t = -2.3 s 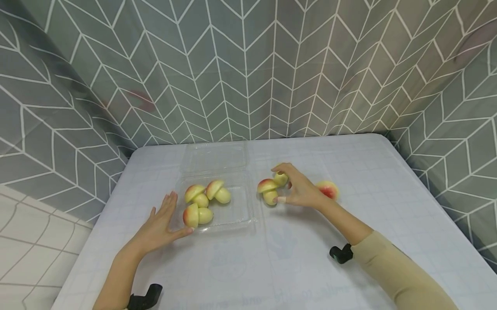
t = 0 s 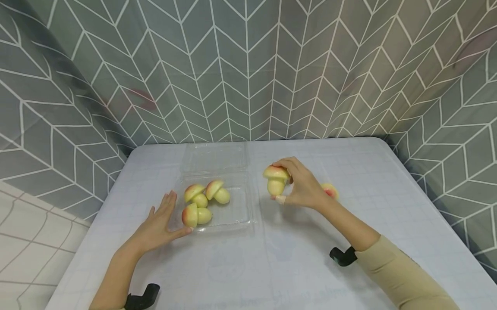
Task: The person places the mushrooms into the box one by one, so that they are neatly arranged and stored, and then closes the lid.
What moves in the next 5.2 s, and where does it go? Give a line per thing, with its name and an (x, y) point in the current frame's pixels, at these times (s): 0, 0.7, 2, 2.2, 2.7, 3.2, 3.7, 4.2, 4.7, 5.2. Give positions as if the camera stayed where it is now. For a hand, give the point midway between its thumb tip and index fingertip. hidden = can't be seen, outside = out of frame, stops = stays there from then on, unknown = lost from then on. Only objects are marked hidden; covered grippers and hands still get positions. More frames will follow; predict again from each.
yellow toy mushroom with red-topped cap: (276, 180) (270, 175) (244, 175) (239, 175) (227, 179) (217, 187) (213, 198) (216, 208) (217, 210) (218, 212)
right hand: (272, 182) (267, 177) (238, 178) (234, 178) (223, 181) (212, 191) (208, 203) (211, 212) (213, 214) (216, 215)

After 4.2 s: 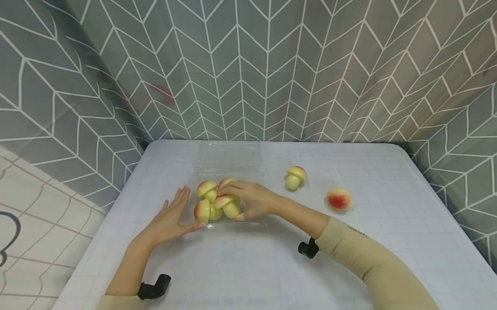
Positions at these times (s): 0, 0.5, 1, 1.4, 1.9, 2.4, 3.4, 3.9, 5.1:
right hand: (224, 209) (226, 211) (229, 212) (230, 210) (237, 200) (258, 190) (286, 175) (291, 172) (289, 185)

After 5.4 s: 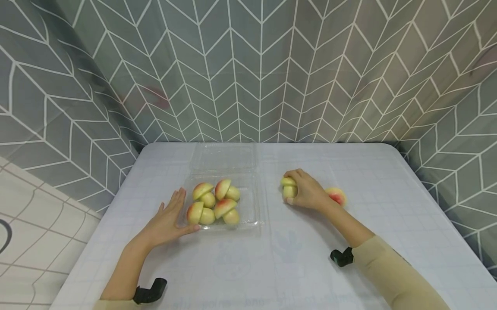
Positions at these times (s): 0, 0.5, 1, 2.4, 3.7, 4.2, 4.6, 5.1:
yellow toy mushroom with red-topped cap: (289, 187) (288, 188) (284, 180) (248, 183) (241, 189) stops
right hand: (285, 189) (283, 190) (278, 182) (242, 188) (238, 191) stops

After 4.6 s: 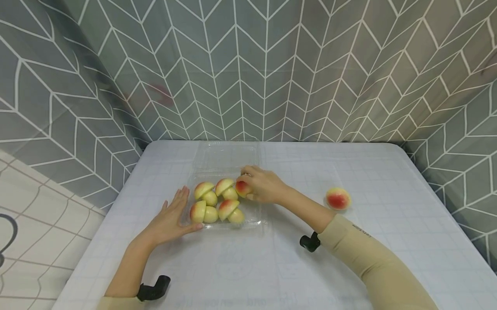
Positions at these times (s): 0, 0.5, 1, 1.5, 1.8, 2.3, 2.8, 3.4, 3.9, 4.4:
right hand: (240, 190) (241, 190) (244, 188) (247, 187) (248, 184) (260, 183) (279, 182) (305, 182) (326, 189) (335, 194)

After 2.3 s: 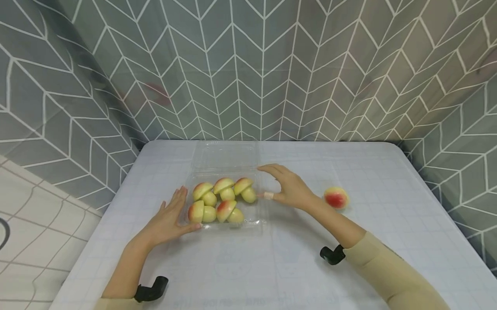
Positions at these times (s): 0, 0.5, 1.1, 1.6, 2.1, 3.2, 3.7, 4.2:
yellow toy mushroom with red-topped cap: (335, 198) (335, 198) (335, 198) (335, 198) (335, 198) (336, 197) (333, 194) (326, 184)
right hand: (258, 183) (276, 182) (303, 181) (324, 188) (333, 193) (335, 200) (331, 196) (323, 186)

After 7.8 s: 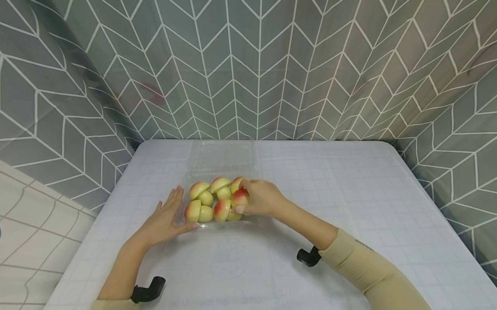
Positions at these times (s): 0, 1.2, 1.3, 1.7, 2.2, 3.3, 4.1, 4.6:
clear plastic hinged box lid: (221, 155) (221, 155) (221, 155) (221, 155) (221, 155) (222, 155) (218, 141) (214, 179)
right hand: (235, 202) (237, 194) (240, 192) (250, 181) (257, 171) (258, 153) (262, 145) (257, 177)

